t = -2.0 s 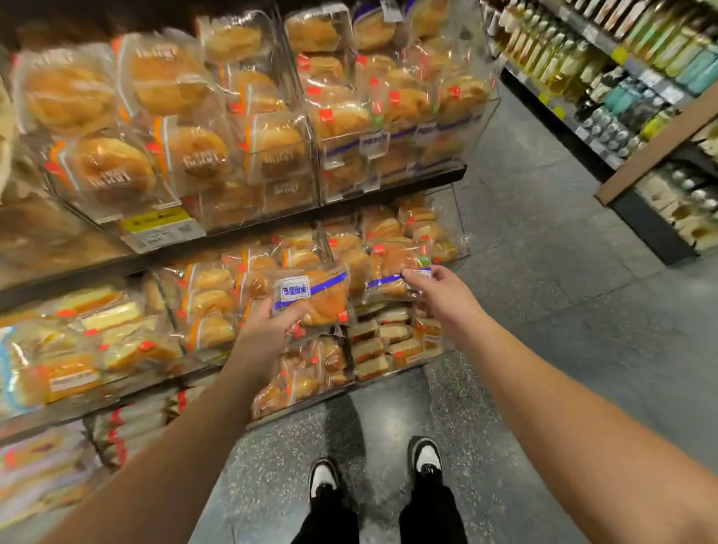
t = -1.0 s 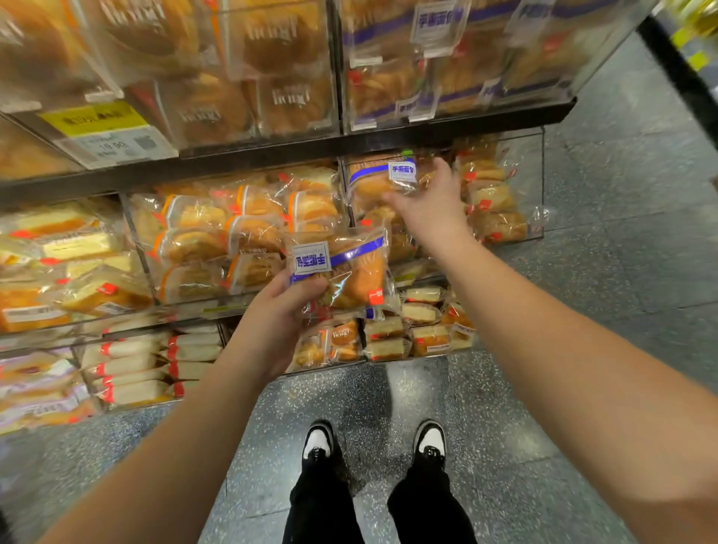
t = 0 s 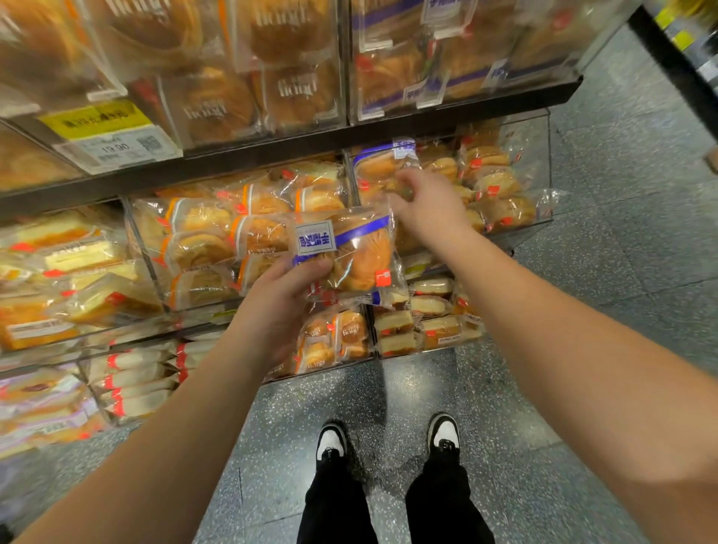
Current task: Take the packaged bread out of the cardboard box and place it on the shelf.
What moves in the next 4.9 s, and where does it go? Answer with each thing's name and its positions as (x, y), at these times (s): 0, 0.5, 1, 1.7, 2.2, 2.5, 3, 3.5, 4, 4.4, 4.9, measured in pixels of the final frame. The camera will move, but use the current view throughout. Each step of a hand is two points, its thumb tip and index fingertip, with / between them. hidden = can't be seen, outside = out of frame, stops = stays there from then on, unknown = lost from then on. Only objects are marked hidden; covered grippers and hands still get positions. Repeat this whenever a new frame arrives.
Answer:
blue-striped bread packet: (347, 250) (446, 272) (499, 179) (449, 154) (444, 152) (446, 147) stops
blue-striped bread packet: hidden (414, 281) (423, 224) (393, 227) (393, 221) (408, 214) (499, 195) (574, 187) (558, 164) (522, 144) (516, 141)
left hand: (334, 267)/(337, 251) (436, 268)/(427, 255) (390, 204)/(401, 215) (351, 204)/(362, 220) (349, 199)/(364, 215) (371, 197)/(384, 207) (457, 210)/(476, 187) (529, 171)/(525, 160) (461, 176)/(481, 151) (452, 185)/(461, 162) (456, 198)/(457, 171)
right hand: (385, 193)/(392, 176) (438, 273)/(424, 253) (498, 174)/(496, 183) (450, 147)/(441, 150) (440, 150)/(438, 151) (439, 140)/(431, 142) (485, 208)/(472, 213) (570, 199)/(569, 197) (545, 172)/(542, 176) (501, 155)/(492, 164) (490, 158)/(488, 163)

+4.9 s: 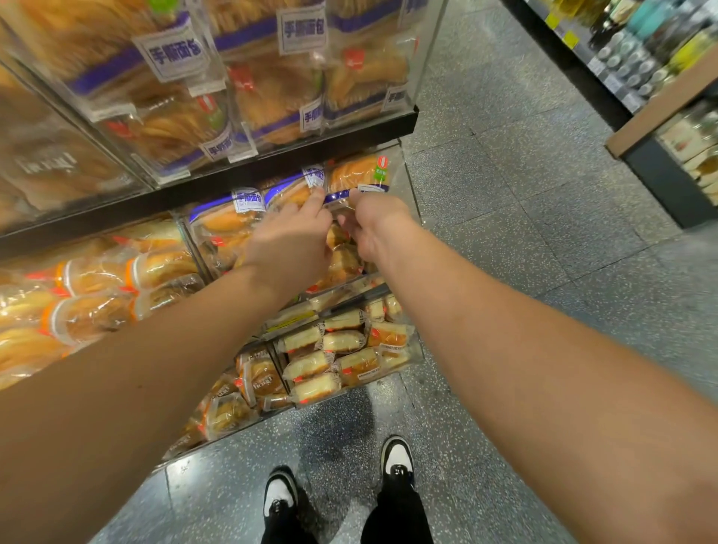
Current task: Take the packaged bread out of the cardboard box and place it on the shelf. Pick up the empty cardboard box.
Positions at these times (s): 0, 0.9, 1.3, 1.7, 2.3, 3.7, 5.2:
left hand: (320, 243)/(319, 212) (338, 238)/(333, 201) (335, 220)/(321, 198) (344, 218)/(318, 189) (100, 422)/(107, 409) unknown
right hand: (350, 195)/(346, 203) (376, 180)/(373, 182) (369, 189)/(375, 164) (376, 193)/(390, 156) (237, 389)/(249, 392) unknown

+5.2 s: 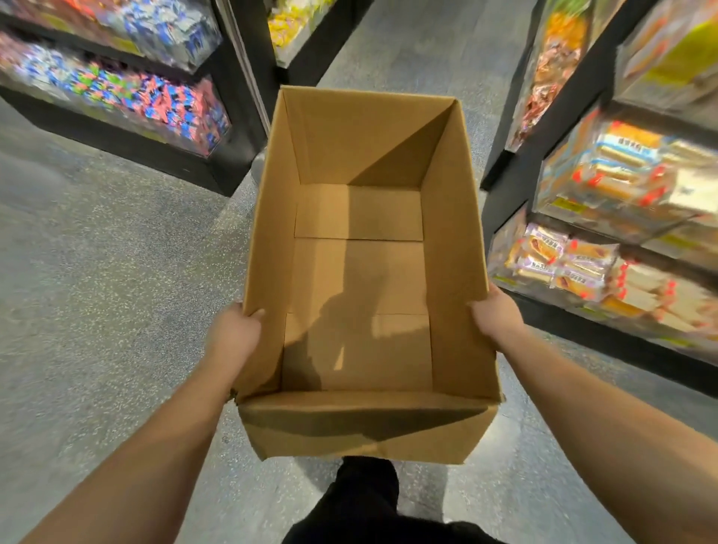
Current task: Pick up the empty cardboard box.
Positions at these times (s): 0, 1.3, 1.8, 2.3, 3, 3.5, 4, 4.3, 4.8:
open cardboard box: (366, 275) outside outside outside outside outside outside outside outside
left hand: (259, 308)/(250, 313) outside outside outside outside outside outside outside outside
right hand: (474, 295)/(470, 285) outside outside outside outside outside outside outside outside

